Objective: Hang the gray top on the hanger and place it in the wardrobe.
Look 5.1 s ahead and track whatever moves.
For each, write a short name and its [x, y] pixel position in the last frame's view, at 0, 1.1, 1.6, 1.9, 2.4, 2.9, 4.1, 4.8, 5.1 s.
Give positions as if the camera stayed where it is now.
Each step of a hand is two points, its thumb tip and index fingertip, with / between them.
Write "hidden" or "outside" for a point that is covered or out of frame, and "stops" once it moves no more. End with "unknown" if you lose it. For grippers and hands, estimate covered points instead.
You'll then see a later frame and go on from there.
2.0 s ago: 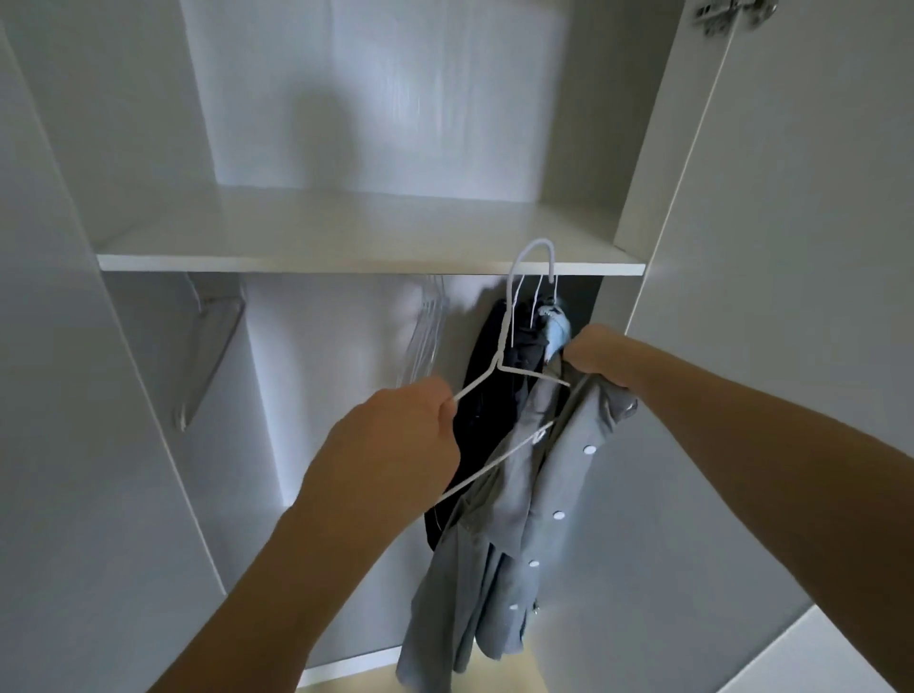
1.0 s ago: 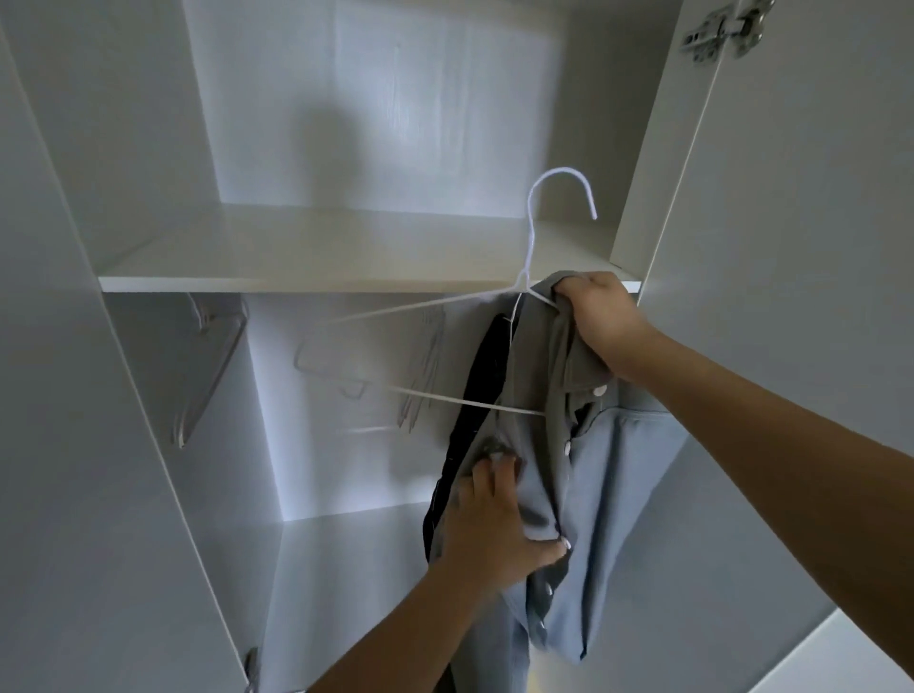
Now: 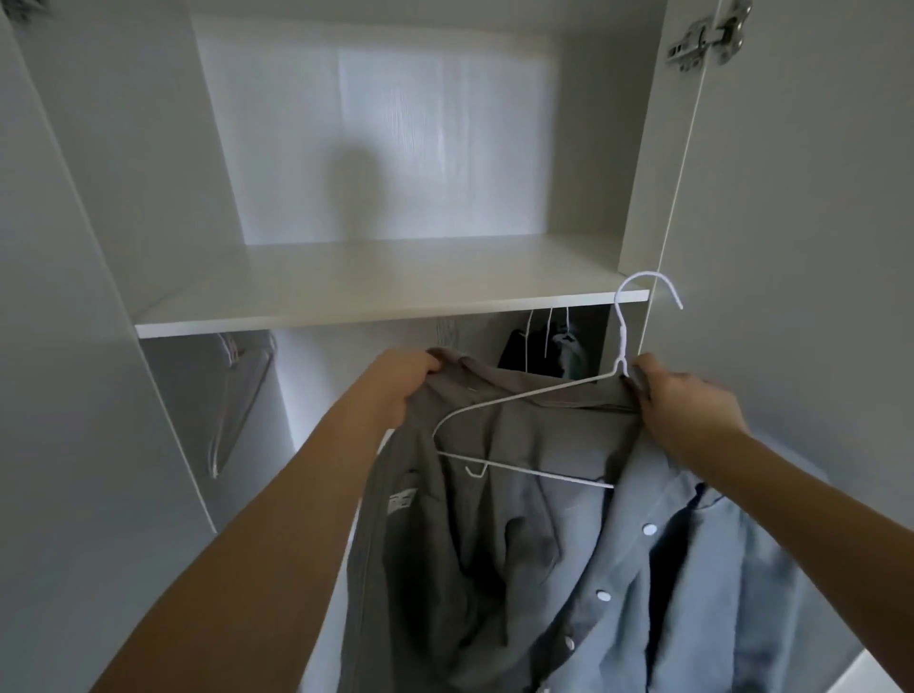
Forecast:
gray buttoned top: [564, 550] [485, 549] [401, 579] [389, 584] [482, 491] [520, 424] [508, 427] stops
white wire hanger: [607, 389] [472, 396] [412, 421] [429, 429] [490, 369] [505, 325] [508, 317] [500, 330] [499, 332]
left hand: [439, 369]/[444, 378] [443, 408]/[421, 411] [405, 478]/[430, 476] [425, 470]/[442, 458] [488, 406]/[495, 400] [498, 354]/[498, 346] [502, 339]/[501, 333] [497, 355]/[496, 349] [500, 359]/[495, 359]
right hand: [636, 370]/[647, 371] [527, 362]/[516, 369] [436, 432]/[425, 450] [459, 423]/[447, 430] [503, 381]/[496, 391] [514, 349]/[504, 353] [518, 348]/[515, 347] unknown

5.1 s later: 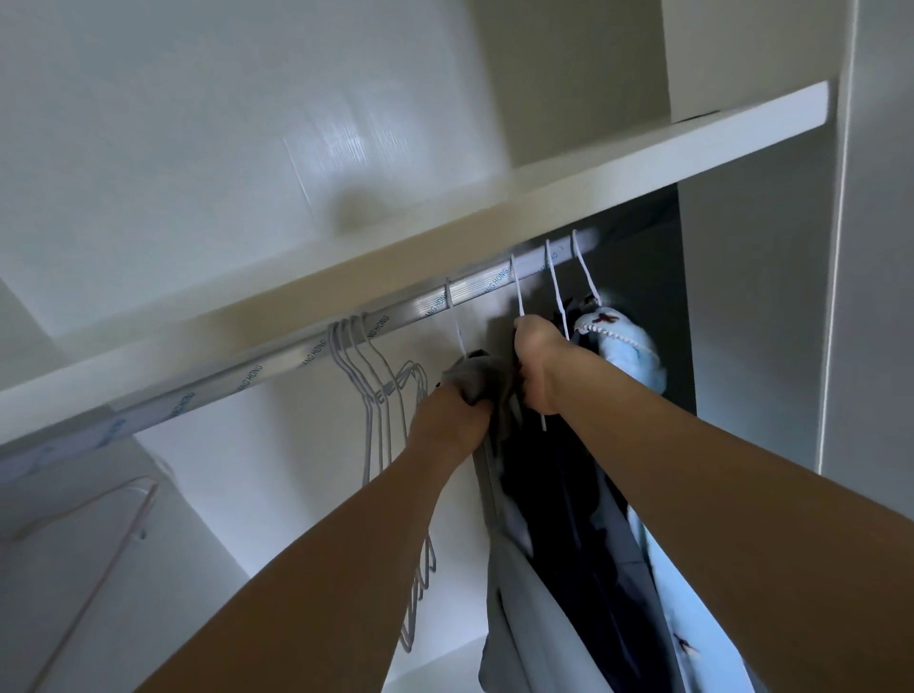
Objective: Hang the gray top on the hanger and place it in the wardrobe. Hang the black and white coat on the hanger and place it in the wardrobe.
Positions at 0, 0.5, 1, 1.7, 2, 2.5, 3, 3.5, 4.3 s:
gray buttoned top: [521, 586] [537, 616] outside stops
left hand: [485, 397]/[479, 399] [462, 399]/[449, 426] [547, 544]/[533, 502] unknown

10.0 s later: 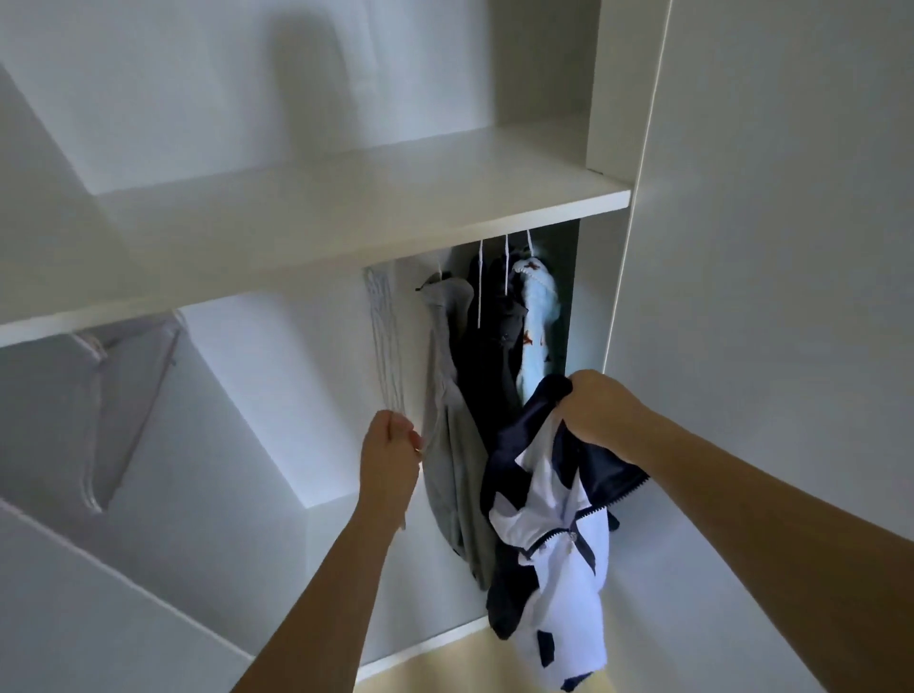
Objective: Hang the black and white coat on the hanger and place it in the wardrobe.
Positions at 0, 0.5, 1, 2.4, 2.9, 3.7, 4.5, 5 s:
black and white zip coat: [554, 529] [573, 597] outside outside outside outside outside outside
white wire hanger: [404, 429] [476, 653] outside [597, 614] [559, 644] [319, 676] [395, 579] [416, 505]
left hand: [397, 425]/[413, 435] outside outside outside/[381, 692] [335, 604]/[362, 627] outside outside [409, 603]/[398, 649]
right hand: [569, 404]/[562, 411] [584, 429]/[582, 443] [490, 469]/[478, 479] [615, 573]/[639, 608] [593, 591]/[629, 666] [400, 587]/[398, 639] [384, 522]/[382, 545] [421, 463]/[413, 480]

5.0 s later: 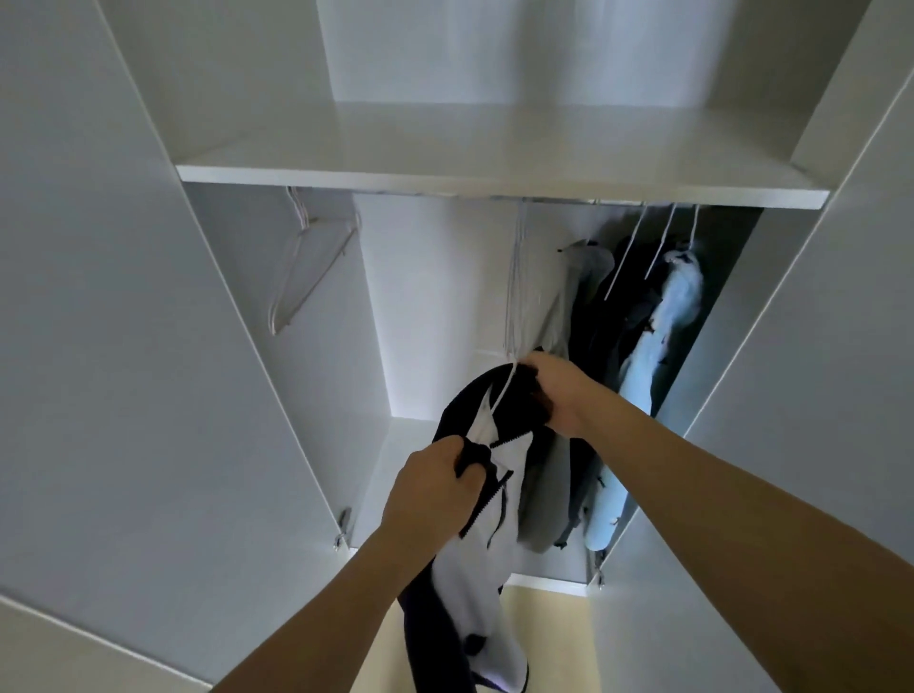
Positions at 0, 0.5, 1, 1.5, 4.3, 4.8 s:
black and white zip coat: [471, 536] [472, 519] [468, 479] [522, 476] [415, 389] [490, 373]
white wire hanger: [503, 393] [528, 376] [529, 358] [547, 335] [474, 262] [522, 264]
left hand: [472, 456]/[455, 476] [497, 444]/[482, 449] [496, 422]/[473, 421] [464, 341]/[461, 350] [444, 364]/[445, 372] unknown
right hand: [516, 372]/[505, 382] [519, 365]/[506, 379] [523, 351]/[511, 364] [535, 338]/[519, 356] [452, 264]/[452, 262] [526, 262]/[522, 266]

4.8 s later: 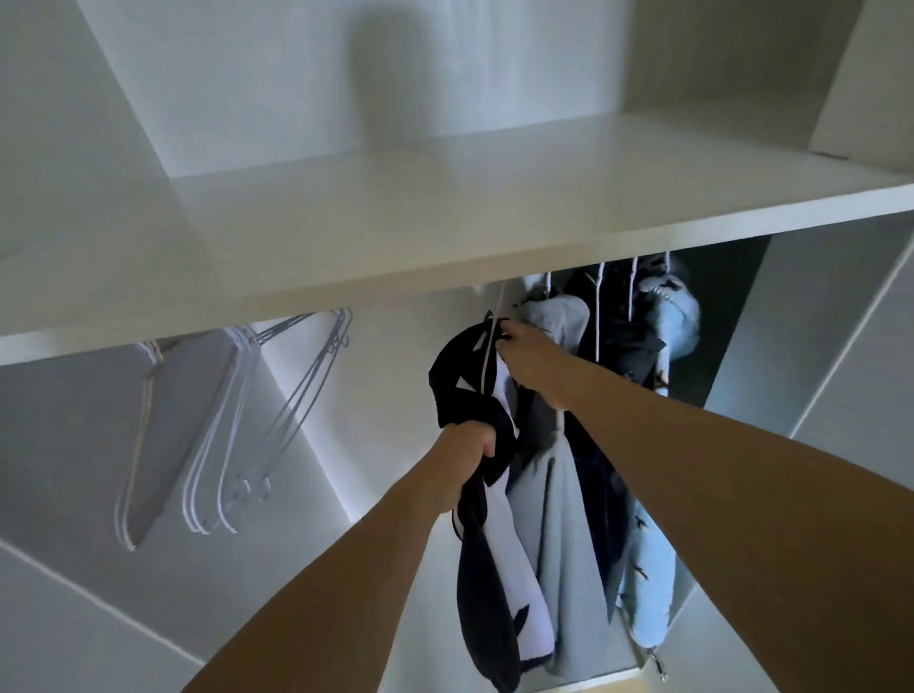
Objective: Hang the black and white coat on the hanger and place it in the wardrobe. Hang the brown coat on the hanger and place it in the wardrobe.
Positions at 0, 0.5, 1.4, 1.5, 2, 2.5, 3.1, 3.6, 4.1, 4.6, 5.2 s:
black and white zip coat: [493, 514] [528, 464] [559, 498] [548, 519] [548, 519] [548, 519] hidden hidden hidden hidden hidden
white wire hanger: [490, 340] [537, 309] [537, 309] [537, 309] [537, 309] hidden hidden hidden hidden hidden hidden
right hand: [498, 339]/[490, 341] [582, 333]/[575, 325] [658, 394]/[646, 384] [690, 418]/[674, 404] [856, 632]/[838, 556] outside unknown

